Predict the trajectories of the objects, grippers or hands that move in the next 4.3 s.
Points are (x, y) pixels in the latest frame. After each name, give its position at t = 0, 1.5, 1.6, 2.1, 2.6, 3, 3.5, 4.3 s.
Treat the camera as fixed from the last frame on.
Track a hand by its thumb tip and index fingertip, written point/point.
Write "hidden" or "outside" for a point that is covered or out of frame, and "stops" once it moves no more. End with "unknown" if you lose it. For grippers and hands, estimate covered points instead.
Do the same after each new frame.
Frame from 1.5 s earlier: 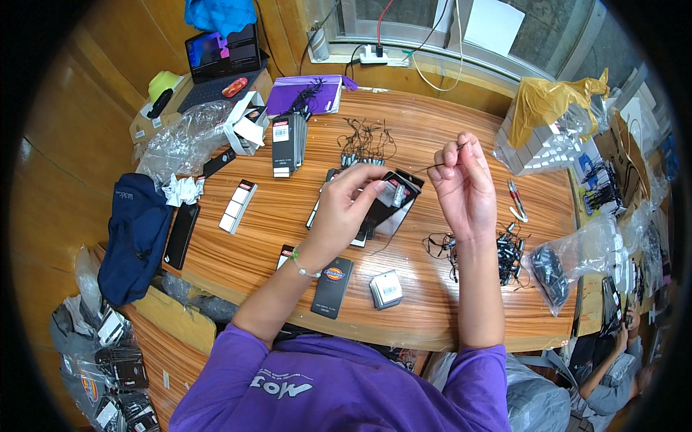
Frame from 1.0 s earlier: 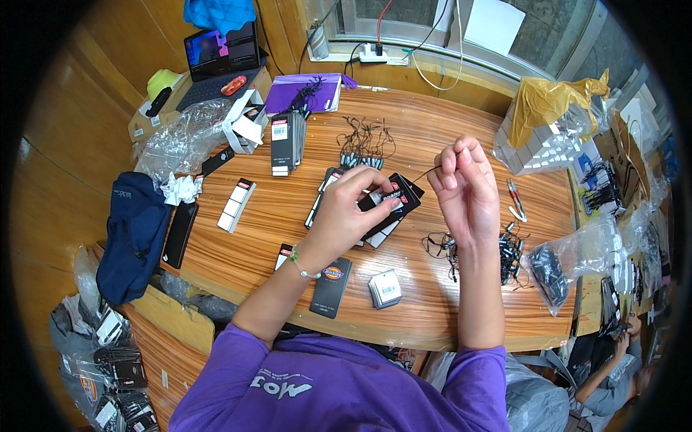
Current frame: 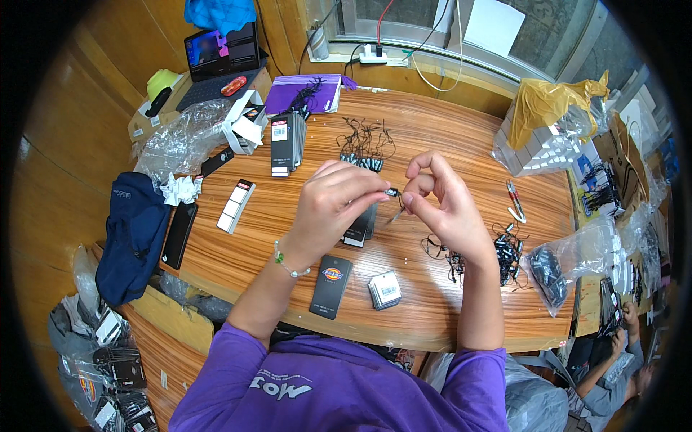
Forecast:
black hang tag set with barcode and cord: (393, 214) (382, 246) (387, 242) (372, 217) (347, 209) (353, 207) (359, 204) (359, 204)
left hand: (384, 198)/(381, 187) (384, 195)/(383, 181) (381, 187)/(381, 174) (381, 213)/(369, 168) (363, 204)/(364, 180) (359, 211)/(353, 177) (329, 293)/(332, 250) (329, 292)/(330, 263)
right hand: (407, 197)/(410, 178) (397, 187)/(386, 185) (396, 185)/(380, 189) (421, 153)/(401, 151) (409, 86)/(400, 96) (375, 103)/(370, 111) (385, 147)/(386, 134) (392, 276)/(388, 265)

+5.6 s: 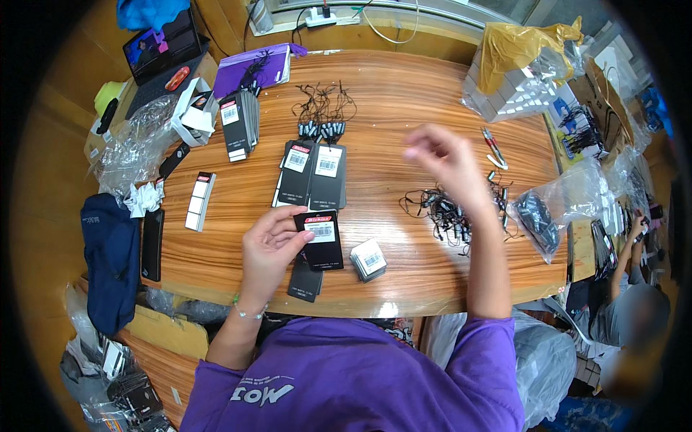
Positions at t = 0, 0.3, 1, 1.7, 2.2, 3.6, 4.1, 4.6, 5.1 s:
black Dickies logo tag: (321, 244) (330, 243) (392, 192) (374, 208) (342, 148) (338, 144) (343, 132) (331, 116) (405, 182)
small barcode tag: (319, 229) (327, 229) (397, 181) (379, 199) (343, 142) hidden hidden hidden (400, 164)
black cord with plastic seal: hidden hidden (384, 140) (389, 150) (387, 139) (372, 173) (371, 177) (360, 168) (400, 161)
left hand: (312, 237)/(303, 209) (318, 236)/(313, 209) (383, 178)/(383, 161) (368, 197)/(369, 184) (335, 151)/(329, 131) (341, 148)/(341, 133) (337, 147)/(341, 131) (335, 153)/(352, 144) (321, 180)/(315, 141)
right hand: (409, 159)/(412, 151) (457, 184)/(469, 182) (381, 119)/(391, 120) (463, 80)/(462, 71) (372, 129)/(372, 115) (359, 135)/(364, 114) (358, 130)/(356, 110) (384, 103)/(378, 102) (441, 89)/(435, 63)

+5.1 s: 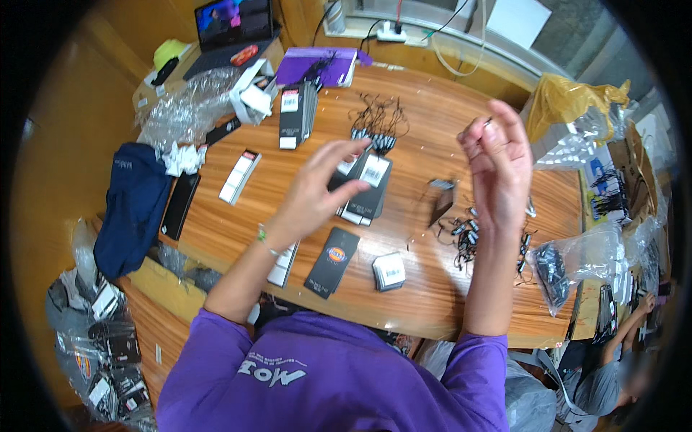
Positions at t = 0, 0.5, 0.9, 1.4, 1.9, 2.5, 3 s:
black Dickies logo tag: (442, 203) (469, 174) (452, 184) (431, 192) (411, 200) (389, 183) (414, 182)
small barcode tag: (442, 186) (475, 167) hidden hidden hidden hidden (415, 169)
black cord with plastic seal: (441, 184) (476, 166) (448, 165) (429, 177) (411, 168) (396, 192) (420, 149)
narrow tag with white squares: (282, 265) (283, 251) (294, 218) (389, 175) (396, 161) (395, 135) (396, 158)
left hand: (365, 185)/(367, 147) (291, 248)/(293, 216) (297, 200)/(297, 180) (383, 163)/(383, 151) (388, 167)/(389, 151) (395, 162)/(400, 154) (393, 162)/(393, 149)
right hand: (491, 127)/(490, 102) (543, 127)/(531, 116) (449, 141)/(447, 139) (408, 164)/(414, 164) (411, 166)/(416, 163) (416, 153)/(410, 142) (492, 121)/(485, 120)

